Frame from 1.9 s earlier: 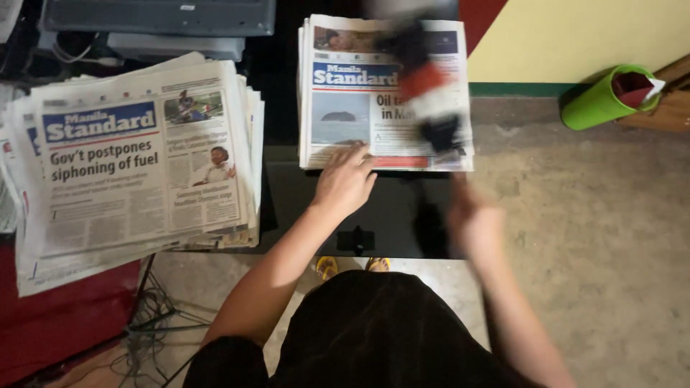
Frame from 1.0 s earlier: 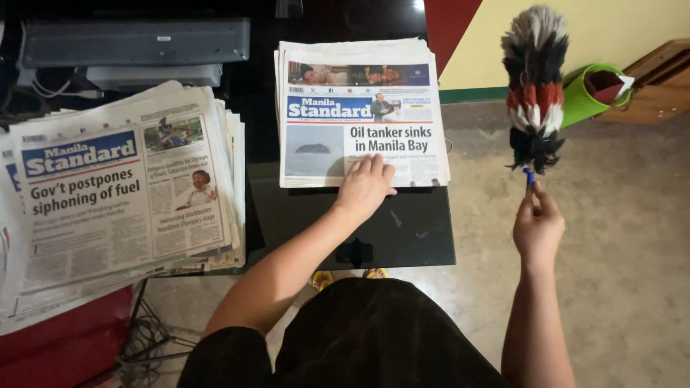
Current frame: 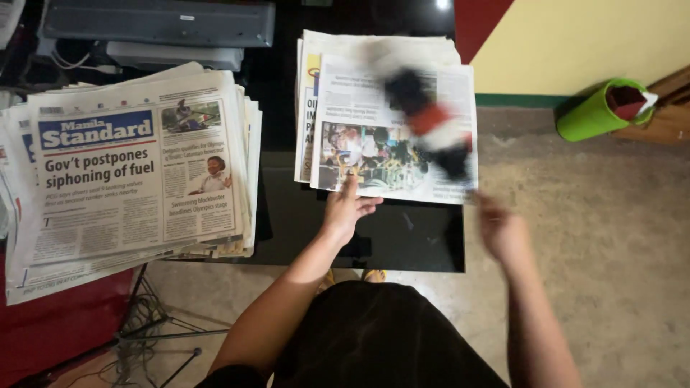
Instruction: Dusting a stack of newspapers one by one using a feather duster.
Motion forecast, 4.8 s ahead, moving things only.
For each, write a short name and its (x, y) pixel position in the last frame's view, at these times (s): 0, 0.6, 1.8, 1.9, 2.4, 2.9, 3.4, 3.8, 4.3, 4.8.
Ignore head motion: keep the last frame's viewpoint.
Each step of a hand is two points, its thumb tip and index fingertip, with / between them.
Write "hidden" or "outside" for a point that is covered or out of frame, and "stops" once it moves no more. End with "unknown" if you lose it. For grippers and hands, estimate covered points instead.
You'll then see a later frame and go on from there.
black, red and white feather duster: (427, 119) (501, 88) (343, 134) (366, 126) (427, 113) (563, 68) (403, 103) (451, 85) (417, 117) (368, 117)
newspaper headlined 'Oil tanker sinks': (395, 129) (367, 122) (123, 175) stops
newspaper headlined 'Oil slick may impact Cavite': (310, 102) (310, 102) (310, 102) (310, 102) (310, 102) (380, 94) (359, 122) (364, 128) (119, 102) (130, 166)
left hand: (351, 174)/(367, 178) (311, 150)/(315, 135) (341, 179)/(339, 171) (362, 185)/(357, 160) (389, 181)/(385, 166) (390, 133)/(376, 142) (373, 176)/(381, 174) (343, 168)/(350, 161) (194, 167)/(170, 134) (283, 193)/(267, 176)
right hand: (486, 210)/(482, 201) (506, 196)/(507, 187) (418, 211)/(413, 204) (436, 206)/(432, 196) (472, 198)/(468, 188) (558, 188)/(563, 180) (467, 226)/(460, 228) (484, 188)/(483, 182) (460, 207)/(462, 192) (419, 214)/(416, 198)

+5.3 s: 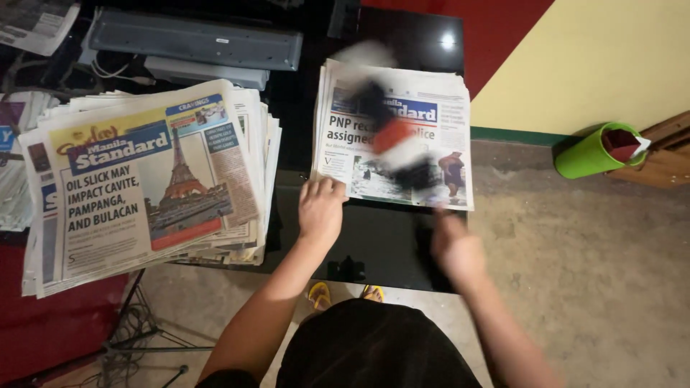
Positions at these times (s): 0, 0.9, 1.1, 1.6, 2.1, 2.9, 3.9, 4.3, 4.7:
black, red and white feather duster: (394, 134) (568, 119) (543, 115) (487, 123) (498, 135) (432, 126) (471, 117) (411, 137) (526, 127)
newspaper headlined 'PNP recalls 75 police': (395, 138) (401, 130) (401, 118) (396, 149) (392, 151) (168, 112) (153, 170) stops
left hand: (346, 196)/(338, 186) (411, 174)/(404, 160) (410, 157)/(401, 157) (362, 201)/(378, 204) (361, 205)/(376, 206) (119, 173)/(81, 137) (360, 201)/(353, 182) (376, 212)/(366, 177) (391, 191)/(397, 179)
right hand: (451, 224)/(449, 211) (536, 225)/(541, 217) (530, 234)/(537, 220) (498, 246)/(495, 242) (504, 223)/(504, 220) (470, 215)/(473, 204) (488, 205)/(485, 198) (466, 220)/(461, 209) (527, 226)/(531, 220)

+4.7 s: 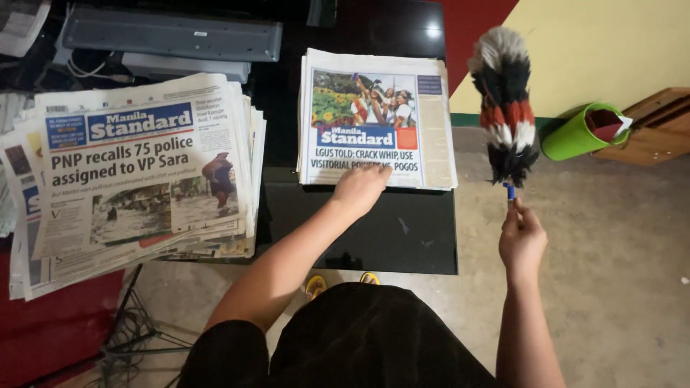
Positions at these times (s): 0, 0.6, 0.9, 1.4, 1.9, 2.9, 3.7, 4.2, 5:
black, red and white feather duster: (507, 113) (526, 113) (498, 101) (452, 109) (488, 114) (413, 132) (352, 141) (383, 128) (379, 138)
newspaper headlined 'LGUs told: crack whip': (377, 121) (384, 57) (375, 101) (386, 134) (374, 137) (126, 166) stops
left hand: (377, 182)/(383, 170) (379, 128)/(376, 138) (360, 182)/(368, 186) (353, 190)/(369, 191) (340, 179)/(345, 178) (264, 233)/(256, 193) (351, 203)/(342, 174) (359, 184)/(358, 175) (371, 174)/(367, 169)
right hand: (511, 210)/(515, 205) (516, 220)/(518, 209) (495, 217)/(496, 204) (476, 197)/(474, 192) (497, 199)/(497, 200) (447, 223)/(451, 210) (425, 217)/(422, 206) (450, 210)/(447, 203) (458, 215)/(447, 205)

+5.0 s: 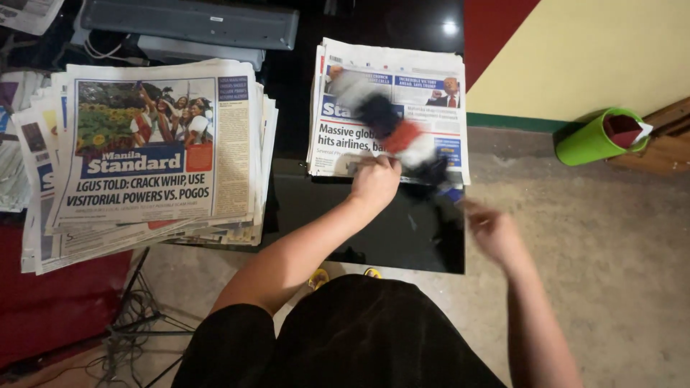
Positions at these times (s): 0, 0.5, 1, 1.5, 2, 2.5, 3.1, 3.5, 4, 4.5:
black, red and white feather duster: (399, 135) (614, 71) (367, 151) (388, 136) (372, 158) (374, 177) (443, 138) (447, 152) (445, 135) (402, 119)
newspaper headlined 'Massive global IT outage': (390, 113) (364, 72) (353, 136) (351, 134) (389, 134) (393, 140) (394, 139) (239, 98) (134, 168) (144, 162)
left hand: (388, 170)/(385, 165) (358, 115)/(359, 107) (370, 183)/(372, 177) (365, 178)/(371, 175) (359, 182)/(364, 179) (354, 187)/(368, 186) (359, 178)/(364, 174) (180, 151)/(187, 140) (204, 212)/(221, 170) (353, 199)/(346, 176)
right hand: (475, 216)/(464, 205) (553, 206)/(559, 188) (451, 223)/(445, 213) (444, 221)/(443, 206) (455, 240)/(452, 227) (449, 241)/(446, 227) (476, 229)/(476, 225) (485, 237)/(489, 225) (482, 228)/(484, 215) (452, 203)/(450, 195)

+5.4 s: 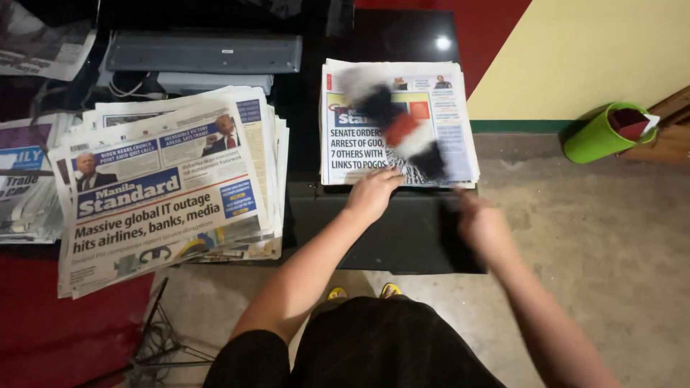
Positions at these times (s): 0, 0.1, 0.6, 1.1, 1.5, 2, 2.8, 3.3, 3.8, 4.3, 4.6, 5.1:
black, red and white feather duster: (399, 127) (452, 109) (421, 120) (463, 119) (508, 100) (379, 150) (453, 108) (448, 101) (457, 110) (519, 104) (511, 115) (518, 93)
newspaper headlined 'Senate orders arrest of Guo': (397, 125) (397, 125) (397, 125) (397, 125) (371, 129) (380, 134) (153, 104) (140, 198) stops
left hand: (394, 187)/(399, 183) (392, 188)/(405, 180) (402, 187)/(399, 180) (396, 188)/(395, 184) (392, 169)/(399, 151) (377, 193)/(378, 189) (167, 157)/(166, 134) (244, 230)/(235, 207) (348, 194)/(345, 176) (388, 189)/(382, 188) (391, 187)/(385, 178) (388, 173)/(384, 167)
right hand: (467, 205)/(457, 191) (488, 197)/(487, 182) (474, 210)/(471, 196) (507, 203)/(507, 194) (536, 205)/(532, 190) (460, 232)/(457, 223) (486, 192)/(488, 185) (474, 198)/(474, 192) (492, 189)/(492, 185) (534, 205)/(541, 196) (542, 223)/(541, 209) (541, 211)/(542, 196)

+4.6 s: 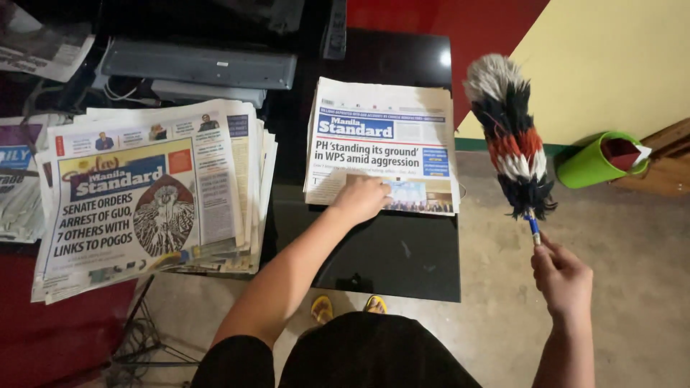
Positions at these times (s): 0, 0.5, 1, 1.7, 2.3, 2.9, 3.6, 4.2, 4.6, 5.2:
black, red and white feather duster: (512, 142) (520, 122) (523, 124) (375, 199) (420, 150) (424, 149) (350, 154) (517, 115) (595, 126) (434, 155)
newspaper headlined 'PH standing its ground': (382, 145) (388, 143) (392, 133) (401, 172) (98, 164) (151, 196) stops
newspaper headlined 'CA: Freeze order': hidden (388, 146) (388, 146) (388, 146) (388, 146) (388, 146) (388, 146) (388, 146) (381, 117) (401, 163)
left hand: (390, 203)/(385, 193) (389, 189)/(385, 183) (373, 184)/(375, 187) (365, 207)/(373, 206) (140, 181)/(139, 159) (223, 255)/(215, 213) (349, 219)/(336, 193) (398, 207)/(400, 183) (369, 153)/(371, 144) (368, 208)/(380, 207)
right hand: (537, 250)/(536, 236) (537, 238)/(538, 223) (530, 240)/(529, 229) (460, 258)/(456, 252) (464, 232)/(466, 222) (461, 234)/(463, 225) (433, 234)/(426, 226) (532, 226)/(531, 214) (562, 240)/(562, 226) (494, 238)/(490, 231)

